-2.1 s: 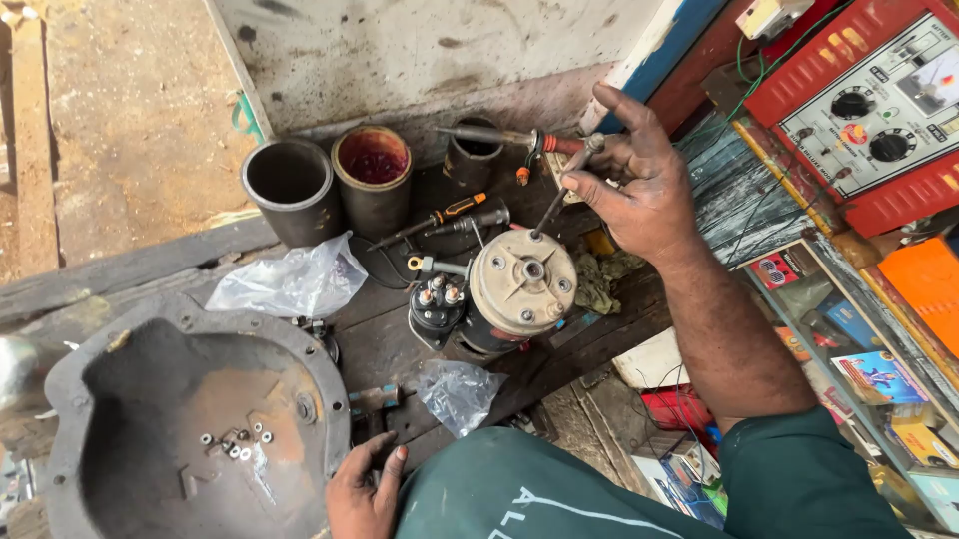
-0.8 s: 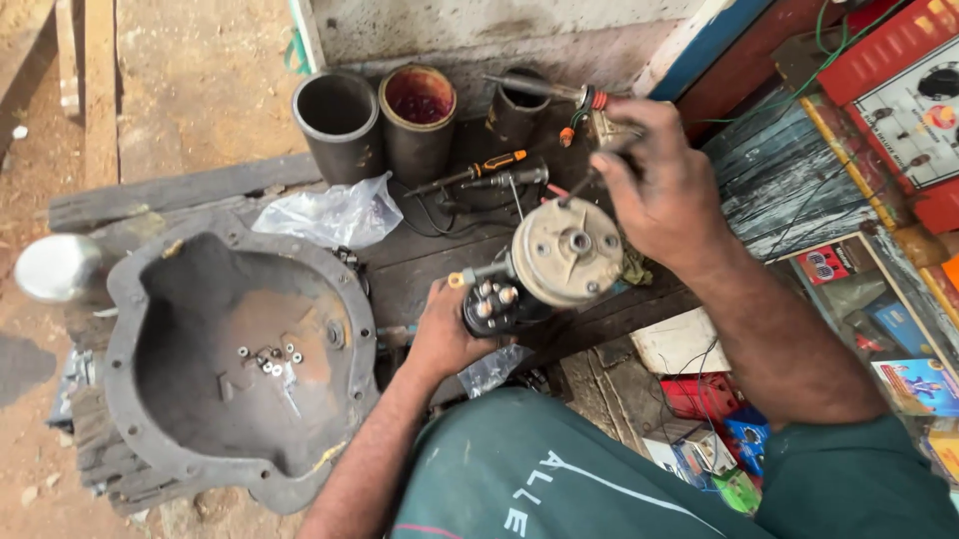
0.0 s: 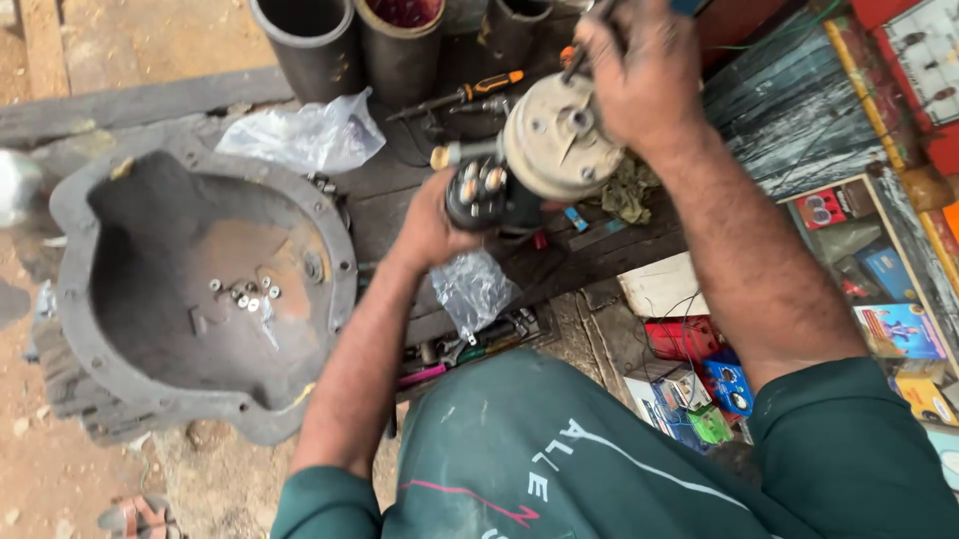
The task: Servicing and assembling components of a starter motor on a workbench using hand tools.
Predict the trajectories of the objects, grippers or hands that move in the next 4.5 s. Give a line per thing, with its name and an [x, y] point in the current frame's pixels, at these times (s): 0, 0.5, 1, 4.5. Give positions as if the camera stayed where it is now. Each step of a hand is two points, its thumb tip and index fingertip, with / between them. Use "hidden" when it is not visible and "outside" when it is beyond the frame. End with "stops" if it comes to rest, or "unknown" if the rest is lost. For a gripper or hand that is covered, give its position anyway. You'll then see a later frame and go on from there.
starter motor with solenoid and beige end cap: [536, 157] [534, 155] [548, 154] [557, 169]
dark steel socket wrench: [584, 48] [555, 16] [582, 14] hidden
left hand: [489, 228]/[472, 168] [525, 237]/[488, 196] [530, 251]/[504, 191] [287, 264]/[284, 260]
right hand: [586, 21]/[604, 1] [558, 14]/outside [566, 20]/[576, 6] unknown

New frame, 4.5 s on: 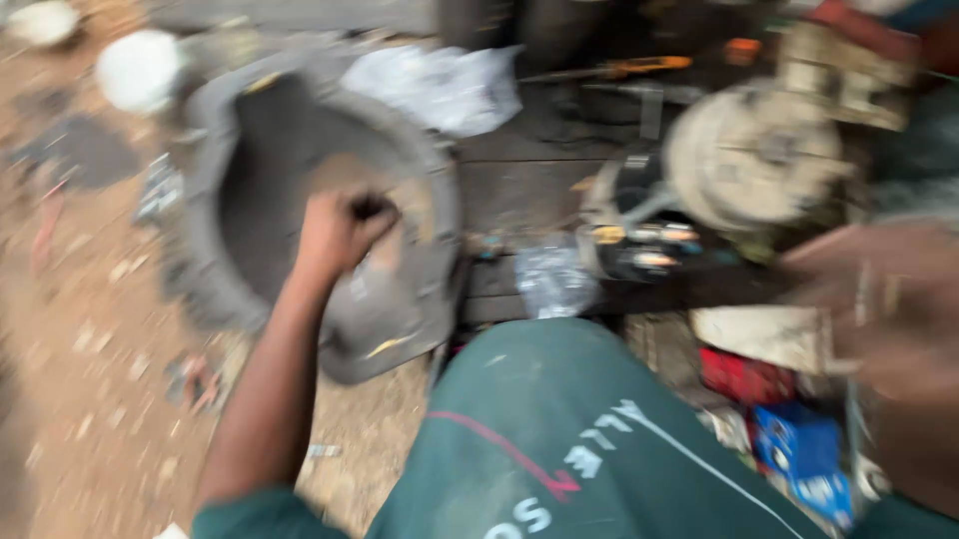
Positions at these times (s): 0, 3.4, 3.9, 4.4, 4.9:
left hand: [395, 221]/[392, 216] [343, 237]/[340, 228] [567, 352]/[567, 339] [631, 322]/[627, 306] [565, 287]/[560, 274]

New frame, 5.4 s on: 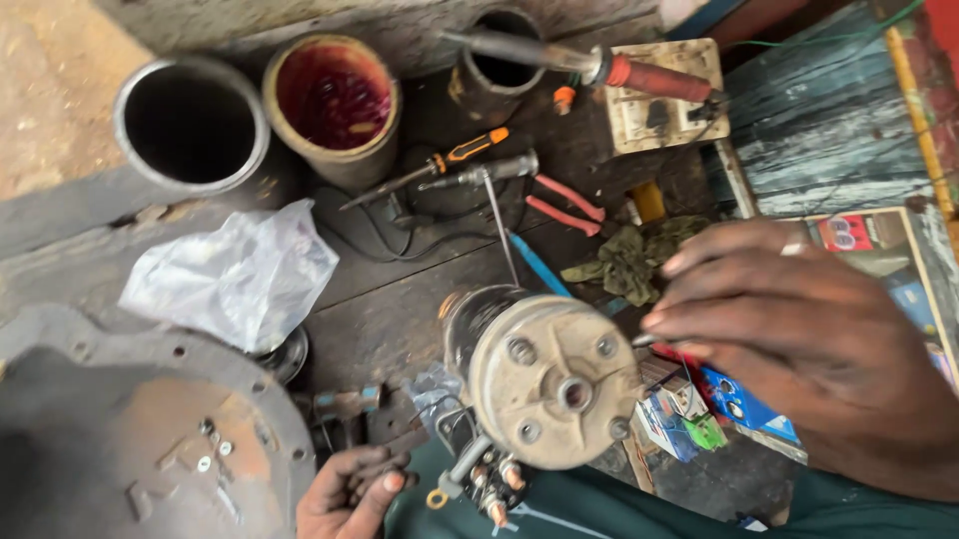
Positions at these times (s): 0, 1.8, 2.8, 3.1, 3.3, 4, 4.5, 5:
left hand: [392, 477]/[382, 457] [172, 434]/[160, 424] [202, 520]/[203, 495] outside outside outside/[319, 529] outside outside
right hand: [679, 359]/[657, 328] [635, 309]/[655, 288] [587, 390]/[622, 351] outside outside [512, 501]/[495, 476] [522, 367]/[550, 361] [488, 443]/[530, 427]

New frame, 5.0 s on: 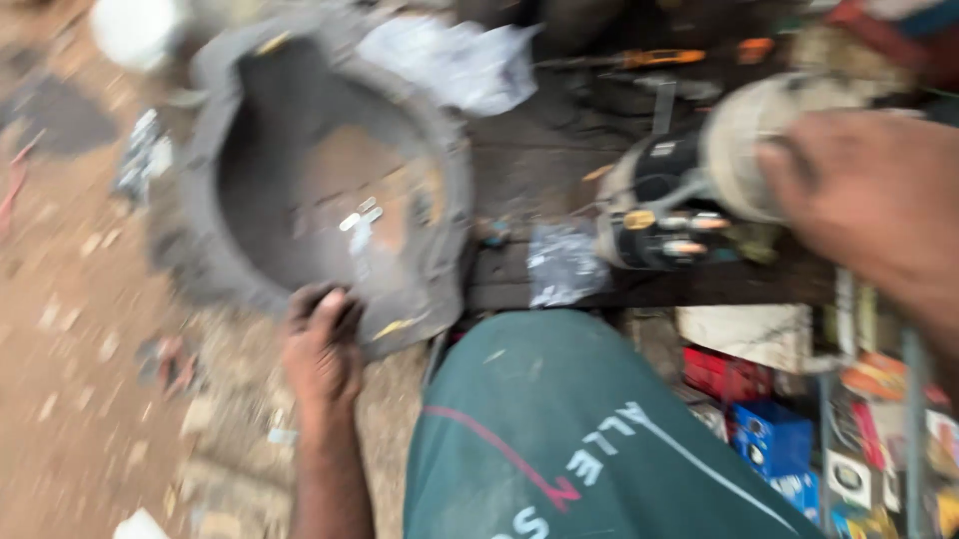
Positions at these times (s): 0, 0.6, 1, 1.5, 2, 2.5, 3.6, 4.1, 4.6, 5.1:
left hand: [332, 298]/[324, 289] [493, 268]/[497, 260] [631, 255]/[628, 223] [705, 257]/[717, 205] [693, 260]/[690, 199] [697, 258]/[689, 199] [727, 246]/[738, 208] [733, 235]/[736, 200] [715, 216]/[737, 183] [740, 230]/[757, 197]
right hand: [760, 154]/[797, 154] [771, 189]/[804, 164] [761, 187]/[804, 174] [716, 283]/[738, 276] [729, 264]/[723, 264] [700, 268]/[705, 271] [732, 266]/[743, 250] [745, 262]/[747, 248] [735, 265]/[737, 251] [729, 262]/[732, 247]

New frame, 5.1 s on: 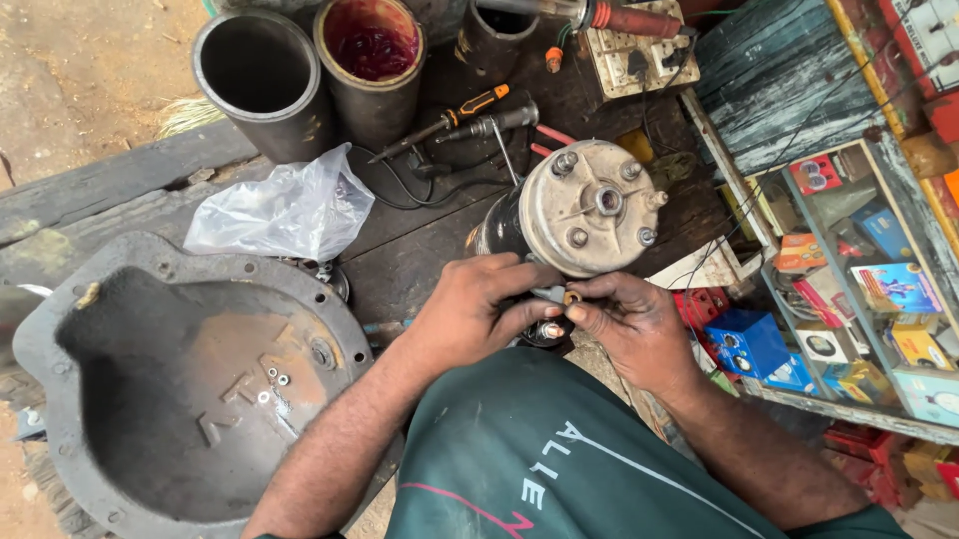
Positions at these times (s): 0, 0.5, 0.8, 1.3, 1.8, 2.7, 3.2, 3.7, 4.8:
left hand: [556, 316]/[557, 276] [546, 311]/[555, 281] [541, 312]/[547, 282] [544, 287]/[522, 279] [361, 362]/[371, 349] [238, 477]/[226, 469] [251, 408]/[256, 402] [328, 392]/[319, 391] [493, 325]/[494, 316]
right hand: [578, 311]/[575, 295] [566, 313]/[570, 297] [573, 312]/[572, 293] [562, 316]/[559, 290] [578, 379]/[576, 343] [280, 392]/[273, 386] [275, 390]/[275, 387] [381, 485]/[383, 485] [573, 320]/[575, 310]

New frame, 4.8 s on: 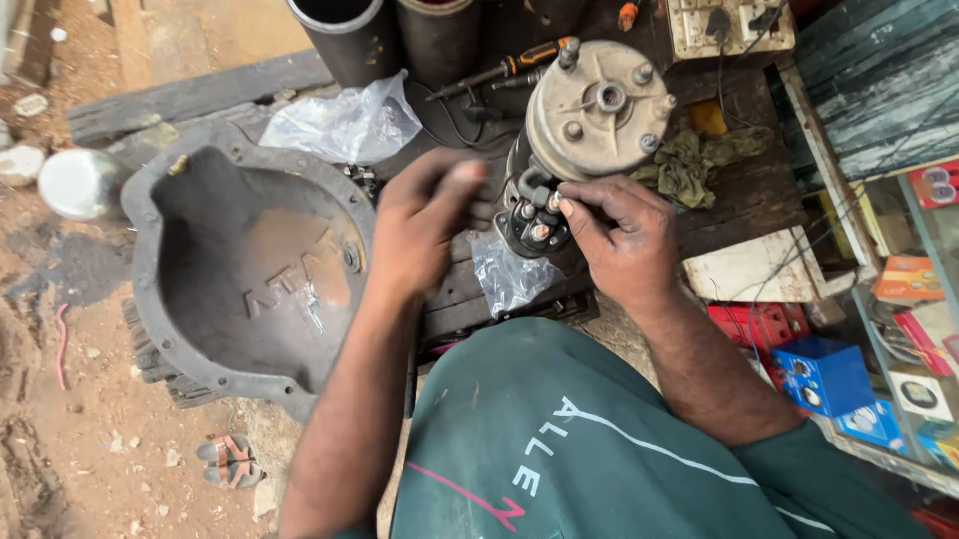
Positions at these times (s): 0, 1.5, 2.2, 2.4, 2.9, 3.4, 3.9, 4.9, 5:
wooden tool drawer: [502, 322] [502, 322] [502, 322] [522, 345] [524, 342] [544, 353] [543, 341] stops
left hand: [484, 186]/[492, 189] [303, 410]/[313, 396] [490, 393]/[493, 403] [500, 359]/[504, 363] [514, 373]/[525, 367] [548, 431]/[564, 428] [526, 497]/[527, 493] [517, 442]/[526, 438] [520, 438]/[529, 437]
right hand: [567, 201]/[569, 187] [552, 203]/[559, 199] [571, 212]/[585, 214] [585, 218]/[601, 218] [633, 241]/[650, 236] [608, 299]/[620, 288] [496, 445]/[492, 439] [525, 458]/[520, 438] [536, 475]/[532, 438]

